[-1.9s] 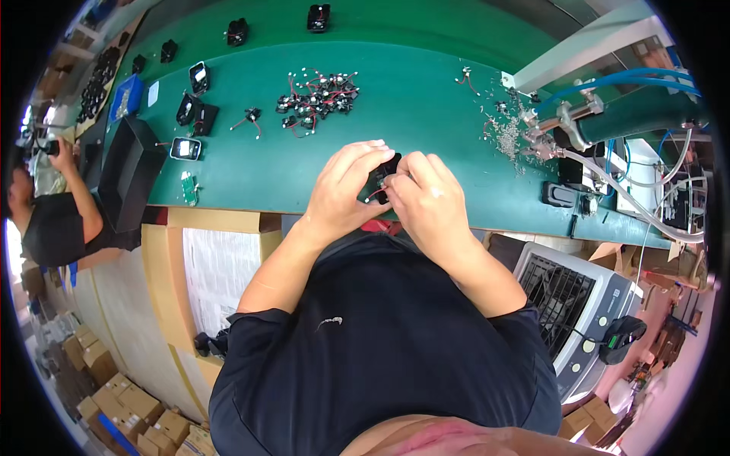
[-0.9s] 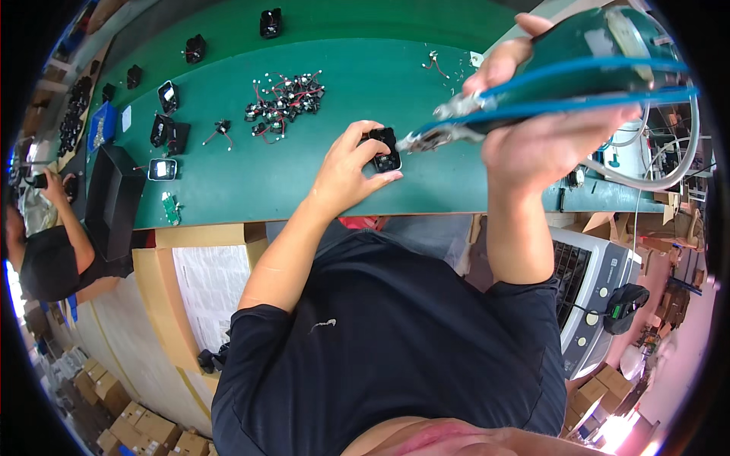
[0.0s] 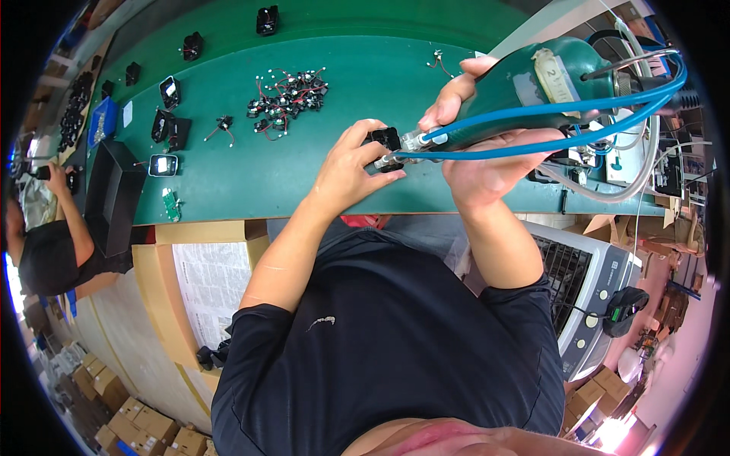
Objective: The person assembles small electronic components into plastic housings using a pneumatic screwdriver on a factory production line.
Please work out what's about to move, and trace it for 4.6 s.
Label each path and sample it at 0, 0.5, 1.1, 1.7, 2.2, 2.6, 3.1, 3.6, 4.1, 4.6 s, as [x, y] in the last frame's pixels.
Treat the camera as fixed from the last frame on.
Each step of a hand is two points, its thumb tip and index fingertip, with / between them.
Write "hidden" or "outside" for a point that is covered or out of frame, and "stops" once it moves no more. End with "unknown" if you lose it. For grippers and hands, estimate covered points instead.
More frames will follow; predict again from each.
green pneumatic screwdriver: [519, 96] [585, 82] [512, 78] [490, 62] [587, 66] [577, 46] stops
black plastic housing: [386, 148] [387, 150] [388, 153] [389, 151] [329, 13] [288, 19] stops
black plastic housing: hidden hidden hidden hidden hidden hidden hidden [237, 330] [200, 294] [387, 165]
small wired component: [226, 123] [226, 123] [226, 123] [226, 123] [226, 123] [226, 123] [237, 110] [272, 151] [405, 163] [426, 170]
left hand: [399, 175]/[388, 153] [400, 177]/[389, 130] [400, 180]/[389, 119] [400, 179]/[389, 118] [330, 29]/outside [186, 143]/[184, 131] [227, 357]/[224, 354] [240, 322]/[233, 329] [189, 289]/[185, 281] [399, 197]/[397, 137]
right hand: [572, 157]/[462, 57] [653, 198]/[548, 19] [555, 132]/[443, 47] [557, 107]/[440, 30] [615, 66]/[594, 30] [303, 135]/[295, 119] [239, 102]/[231, 102] [292, 150]/[276, 134] [404, 169]/[406, 160] [428, 177]/[432, 169]

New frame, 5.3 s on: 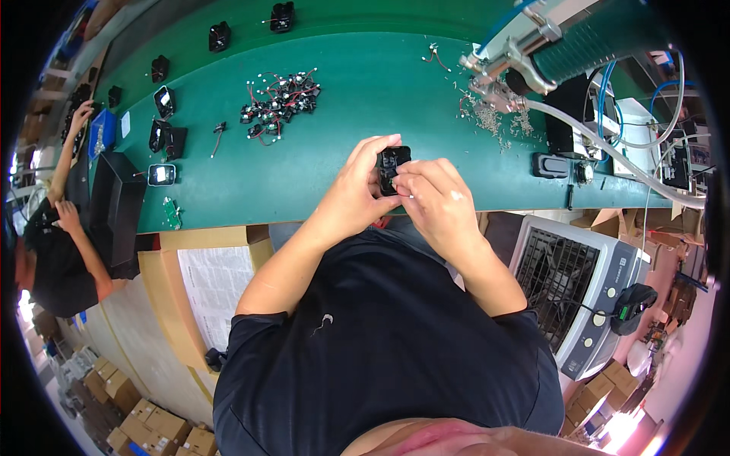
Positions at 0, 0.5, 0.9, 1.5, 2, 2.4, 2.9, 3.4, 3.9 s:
green pneumatic screwdriver: [587, 46] [587, 46] [587, 46] [561, 25] [565, 94] [538, 95] stops
black plastic housing: [394, 170] [397, 172] [396, 162] [389, 148] stops
small wired component: [398, 179] [397, 181] [397, 170] [388, 160] hidden hidden hidden hidden hidden
left hand: [399, 197]/[397, 137] [393, 188]/[403, 142] [395, 180]/[403, 136] [399, 177]/[388, 153] [404, 182]/[392, 160] stops
right hand: [405, 194]/[403, 186] [407, 186]/[408, 178] [405, 176]/[405, 170] unknown

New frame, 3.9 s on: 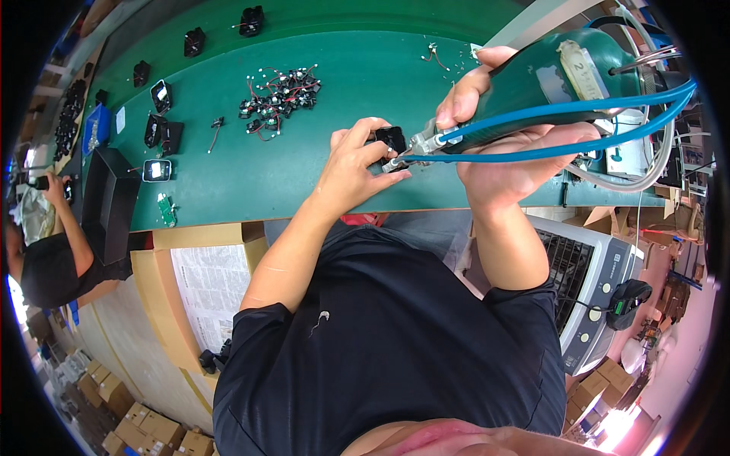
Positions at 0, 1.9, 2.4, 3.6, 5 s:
green pneumatic screwdriver: [538, 91] [636, 71] [592, 45] stops
black plastic housing: [390, 147] [363, 66] [273, 12] stops
black plastic housing: hidden hidden hidden [253, 334] [346, 153]
small wired component: hidden hidden hidden [363, 145] [379, 141]
left hand: [403, 179]/[391, 159] [370, 95]/[366, 38] [276, 27]/[267, 13] [259, 327]/[247, 330] [371, 177]/[342, 120]

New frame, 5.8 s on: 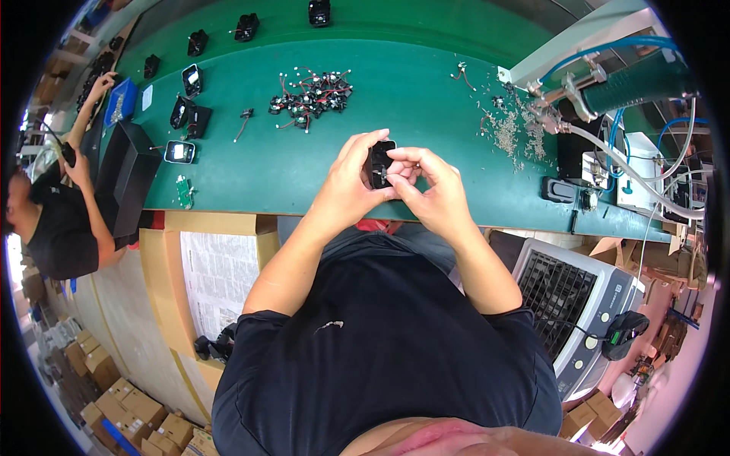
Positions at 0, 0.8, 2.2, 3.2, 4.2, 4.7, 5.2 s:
green pneumatic screwdriver: [627, 84] [627, 84] [556, 106] [539, 109] [583, 103] [533, 95] [525, 102]
black plastic housing: [381, 164] [383, 167] [403, 152] stops
left hand: [395, 187]/[386, 130] [393, 188]/[391, 135] [409, 182]/[405, 155] [412, 183]/[405, 159] [410, 182]/[408, 146] [411, 184]/[407, 130] [410, 185]/[407, 131]
right hand: [393, 177]/[391, 152] [394, 178]/[390, 154] [608, 170]/[508, 51] [580, 172]/[495, 64] [629, 170]/[522, 39] [552, 157]/[476, 51] [543, 159]/[465, 61]

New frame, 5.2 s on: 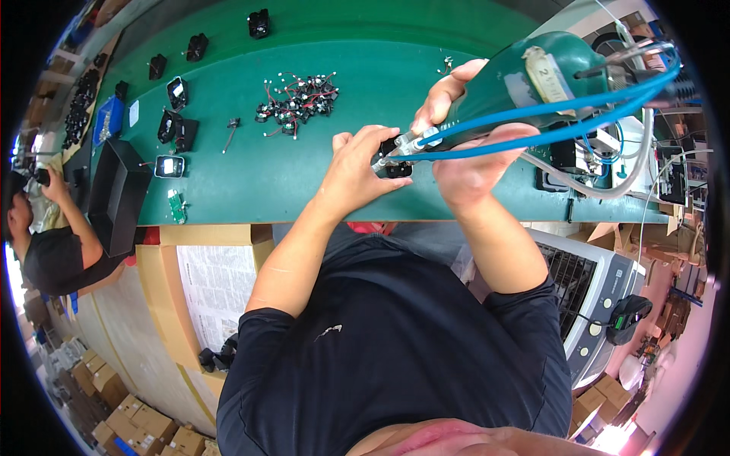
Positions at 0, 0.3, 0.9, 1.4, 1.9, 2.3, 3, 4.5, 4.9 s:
green pneumatic screwdriver: [516, 97] [602, 65] [589, 64] [589, 64] [589, 64] [589, 64] [589, 64] [589, 64] [585, 47]
black plastic housing: [395, 157] [381, 133] [288, 22] stops
black plastic housing: hidden hidden hidden hidden [241, 339] [231, 320] [389, 177] [404, 160] [401, 155]
small wired component: [234, 122] [234, 122] [234, 122] [233, 122] [350, 169] [397, 174] [425, 182] [404, 167] [403, 164]
left hand: [403, 185]/[397, 130] [389, 155]/[387, 101] [267, 42]/[259, 11] [221, 344]/[218, 340] [251, 338]/[231, 335] [224, 318]/[217, 316] [407, 208]/[392, 141] [406, 183]/[412, 145] [409, 185]/[400, 157]
right hand: [537, 153]/[451, 57] [678, 108]/[591, 5] [400, 117]/[408, 90] [247, 118]/[239, 118] [365, 163]/[359, 154] [395, 185]/[403, 173] [429, 191]/[432, 184] [428, 176]/[435, 153] unknown

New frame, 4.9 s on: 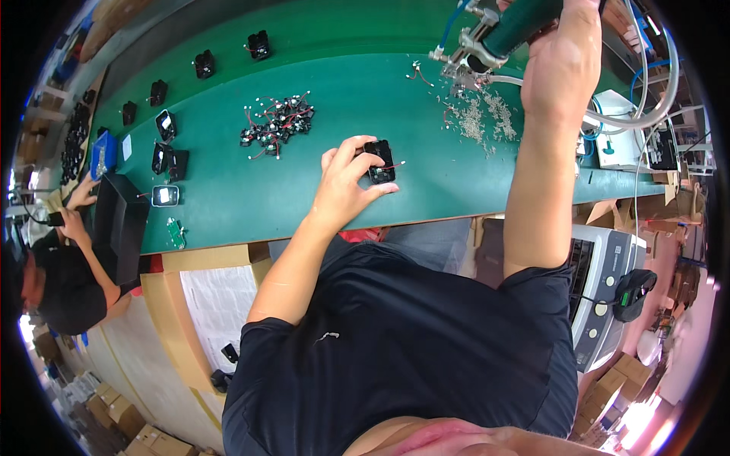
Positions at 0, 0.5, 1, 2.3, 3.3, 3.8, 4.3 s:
green pneumatic screwdriver: [525, 23] [515, 82] [485, 88] [482, 77] [564, 69] [553, 4] [553, 4]
black plastic housing: [380, 162] [378, 162] [377, 164] [381, 168] [296, 36] [273, 44] [273, 44]
left hand: [392, 190]/[379, 164] [396, 191]/[381, 167] [394, 190]/[381, 164] [395, 194]/[380, 137] [299, 49]/[292, 18] [205, 326]/[202, 322] [245, 346]/[227, 344]
right hand: outside [643, 119]/[483, 15] [601, 171]/[448, 43] [572, 131]/[426, 49] [580, 86]/[610, 62] [282, 151]/[278, 138] [291, 121]/[286, 115]

